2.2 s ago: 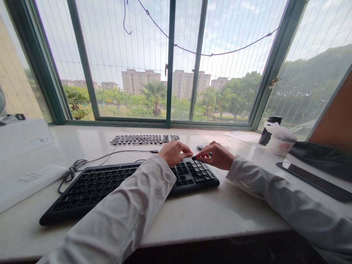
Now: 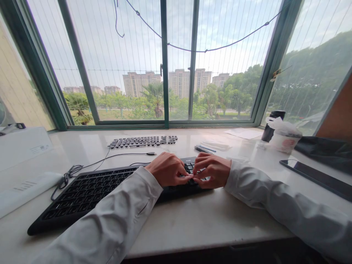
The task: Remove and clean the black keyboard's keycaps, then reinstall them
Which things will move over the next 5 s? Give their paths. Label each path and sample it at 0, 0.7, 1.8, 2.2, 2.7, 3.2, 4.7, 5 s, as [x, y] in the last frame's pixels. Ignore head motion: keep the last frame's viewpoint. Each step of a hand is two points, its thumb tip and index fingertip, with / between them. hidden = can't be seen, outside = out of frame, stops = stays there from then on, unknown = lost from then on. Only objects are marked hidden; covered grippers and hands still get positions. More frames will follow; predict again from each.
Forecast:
right hand: [195, 181]/[197, 184] [195, 180]/[197, 182] [195, 181]/[197, 184] [194, 180]/[197, 184] [193, 179]/[199, 182] [193, 179]/[199, 181] [191, 178]/[189, 176] [191, 178]/[189, 176]

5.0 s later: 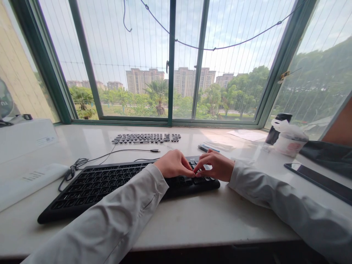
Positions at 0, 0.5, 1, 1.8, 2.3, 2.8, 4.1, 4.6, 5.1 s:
black keycap: hidden hidden hidden hidden hidden hidden [182, 131] [196, 146] [191, 155]
left hand: [196, 176]/[193, 174] [197, 177]/[194, 175] [198, 178]/[192, 176] [184, 158]/[181, 158] [180, 155]/[178, 156] [181, 151]/[177, 155] [179, 149]/[174, 154] [188, 152]/[187, 150] [193, 160]/[192, 155]
right hand: [195, 176]/[193, 174] [198, 179]/[199, 180] [197, 180]/[207, 184] [198, 176]/[199, 179] [197, 176]/[198, 180] [197, 144]/[196, 146] [183, 131]/[183, 133] [198, 149]/[197, 148] [194, 157]/[191, 157]

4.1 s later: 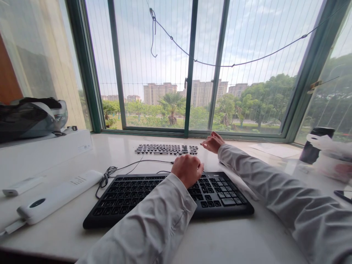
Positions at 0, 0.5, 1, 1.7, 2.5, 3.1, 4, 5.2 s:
black keycap: [201, 144] [220, 161] [215, 171] [215, 183] [215, 185] stops
left hand: [204, 164]/[197, 168] [213, 168]/[212, 165] [220, 177]/[219, 171] [218, 185]/[215, 182] [216, 184]/[213, 183] [210, 179]/[208, 180] stops
right hand: [203, 144]/[202, 146] [224, 165]/[222, 164] [220, 174]/[216, 173] [221, 187]/[214, 183] [221, 189]/[216, 185] [219, 190]/[216, 188] [220, 188]/[216, 188] [222, 189]/[219, 191]

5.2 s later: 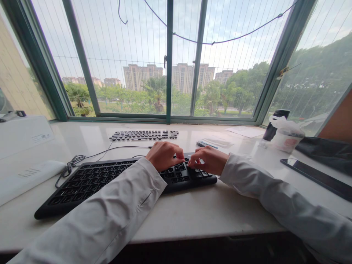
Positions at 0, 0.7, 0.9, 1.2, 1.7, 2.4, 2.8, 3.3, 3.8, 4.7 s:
black keycap: hidden hidden hidden hidden hidden hidden hidden [178, 133] [181, 129] [188, 162]
left hand: [183, 160]/[182, 160] [186, 167]/[192, 168] [185, 168]/[184, 171] [185, 170]/[181, 173] [181, 156]/[179, 159] [177, 155]/[174, 158] [173, 151]/[170, 153] [174, 151]/[171, 154] [175, 150]/[172, 154] [179, 152]/[175, 157]
right hand: [193, 167]/[190, 169] [192, 170]/[200, 174] [192, 167]/[203, 171] [190, 169]/[200, 174] [193, 165]/[191, 167] [190, 140]/[192, 144] [181, 134]/[182, 133] [178, 134]/[179, 134] [182, 128]/[184, 131] [190, 162]/[195, 165]

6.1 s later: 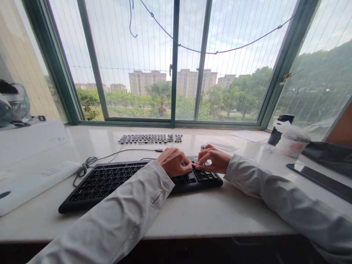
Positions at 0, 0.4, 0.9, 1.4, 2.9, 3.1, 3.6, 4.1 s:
left hand: [191, 164]/[190, 165] [191, 165]/[191, 165] [193, 166]/[190, 167] [191, 167]/[186, 168] [192, 165]/[189, 166] [192, 165]/[190, 166] [187, 156]/[185, 158] [179, 155]/[174, 158]
right hand: [195, 169]/[199, 171] [197, 166]/[199, 169] [197, 169]/[204, 173] [197, 168]/[202, 171] [196, 170]/[201, 173] [196, 170]/[200, 174] [201, 149]/[201, 152] [202, 145]/[205, 150]

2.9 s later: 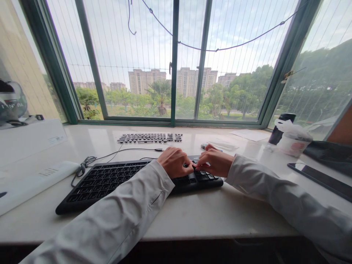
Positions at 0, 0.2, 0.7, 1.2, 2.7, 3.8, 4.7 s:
black keycap: hidden hidden hidden hidden [188, 133] [191, 161] [192, 163]
left hand: [192, 165]/[189, 166] [191, 165]/[189, 166] [186, 156]/[185, 157] [178, 154]/[174, 158] [177, 151]/[173, 154] [185, 153]/[182, 156] [188, 156]/[185, 159]
right hand: [195, 170]/[201, 173] [195, 170]/[200, 173] [201, 148]/[200, 152] [201, 145]/[205, 149] [187, 134]/[189, 133] [192, 161]/[191, 162] [196, 163]/[200, 167]

